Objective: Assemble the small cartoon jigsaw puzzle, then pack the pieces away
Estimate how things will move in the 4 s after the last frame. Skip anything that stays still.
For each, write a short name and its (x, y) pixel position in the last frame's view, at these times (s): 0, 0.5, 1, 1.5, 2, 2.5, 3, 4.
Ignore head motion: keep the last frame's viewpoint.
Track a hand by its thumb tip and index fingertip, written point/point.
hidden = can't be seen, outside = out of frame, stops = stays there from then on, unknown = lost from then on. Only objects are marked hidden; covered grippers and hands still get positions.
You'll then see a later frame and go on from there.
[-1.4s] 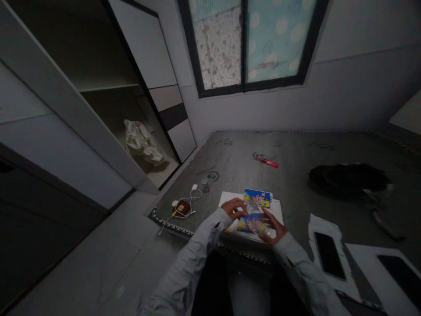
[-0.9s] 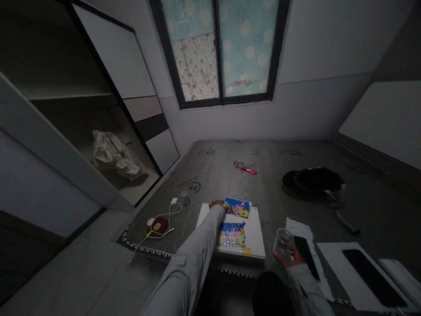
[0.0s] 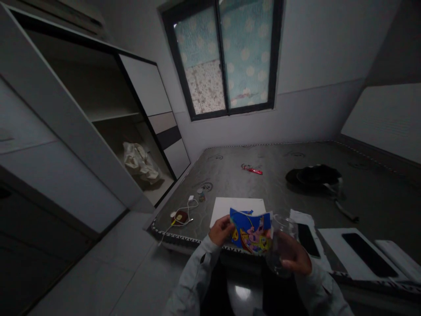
clear plastic jar: (282, 247) (268, 263) (251, 277) (253, 284) (254, 293) (255, 290) (257, 266) (257, 270)
cartoon picture sheet: (251, 232) (246, 234) (237, 238) (236, 240) (231, 240) (227, 237) (232, 250) (233, 244)
left hand: (237, 225)/(241, 221) (249, 244)/(245, 230) (242, 242)/(230, 216) (250, 246)/(230, 213) (236, 232)/(230, 216) (238, 232)/(229, 219) (240, 246)/(234, 231) (248, 241)/(235, 228)
right hand: (282, 260)/(264, 235) (261, 286)/(257, 247) (252, 295)/(245, 267) unknown

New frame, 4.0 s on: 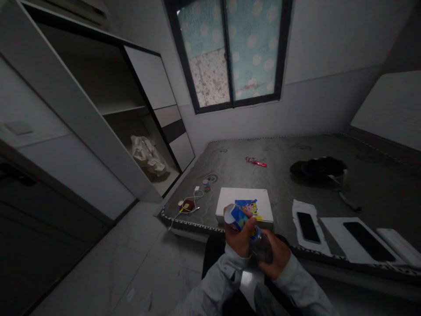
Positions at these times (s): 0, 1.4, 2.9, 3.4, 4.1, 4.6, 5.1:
clear plastic jar: (261, 245) (269, 248) (268, 242) (265, 241) (267, 237) (263, 241) (277, 242)
cartoon picture sheet: (239, 220) (269, 247) (268, 241) (267, 242) (268, 237) (266, 241) (277, 244)
left hand: (253, 218)/(241, 208) (263, 267)/(269, 260) (271, 257)/(273, 254) (267, 250)/(268, 249) (251, 244)/(260, 237) (265, 260)/(270, 247) (245, 224)/(245, 219)
right hand: (261, 257)/(256, 237) (258, 256)/(259, 235) (266, 242)/(266, 229) (275, 245)/(267, 228) (268, 245)/(276, 222) (267, 247)/(265, 230) (270, 247)/(278, 239)

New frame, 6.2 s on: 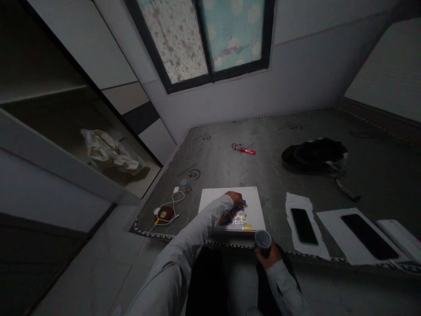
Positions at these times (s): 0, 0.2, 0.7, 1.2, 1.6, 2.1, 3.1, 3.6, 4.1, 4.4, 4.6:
clear plastic jar: (263, 243) (265, 243) (267, 244) (256, 231) (246, 219) (246, 220) (248, 226) (258, 237) (270, 239) stops
cartoon picture sheet: (263, 244) (265, 244) (267, 245) (256, 233) (246, 222) (246, 223) (250, 227) (260, 239) (272, 242) stops

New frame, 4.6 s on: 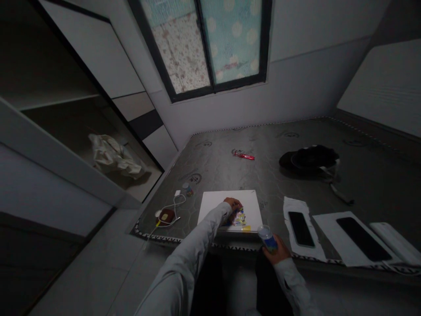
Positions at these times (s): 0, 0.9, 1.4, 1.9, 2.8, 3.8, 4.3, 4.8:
clear plastic jar: (268, 239) (271, 240) (274, 241) (274, 242) (277, 244) (279, 244) (279, 244) hidden
cartoon picture sheet: (269, 241) (272, 243) (275, 244) (276, 245) (279, 247) (280, 247) (280, 247) hidden
left hand: (239, 208)/(241, 207) (239, 212)/(240, 209) (251, 218)/(249, 212) (241, 219)/(243, 216) (240, 227)/(244, 222) unknown
right hand: (265, 246)/(269, 235) (268, 247)/(271, 236) (270, 248)/(274, 237) (271, 249)/(276, 239) (273, 250)/(278, 241) unknown

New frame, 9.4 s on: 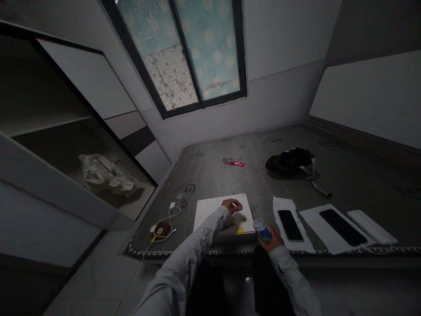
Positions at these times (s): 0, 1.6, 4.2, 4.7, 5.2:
clear plastic jar: (262, 231) (261, 231) (245, 208) stops
cartoon picture sheet: (264, 233) (262, 234) (245, 209) stops
left hand: (245, 210)/(242, 208) (241, 218)/(242, 215) (209, 220)/(209, 221) (210, 217)/(208, 221) (209, 226)/(208, 223)
right hand: (261, 238)/(264, 228) (261, 239)/(262, 228) (214, 228)/(212, 219) stops

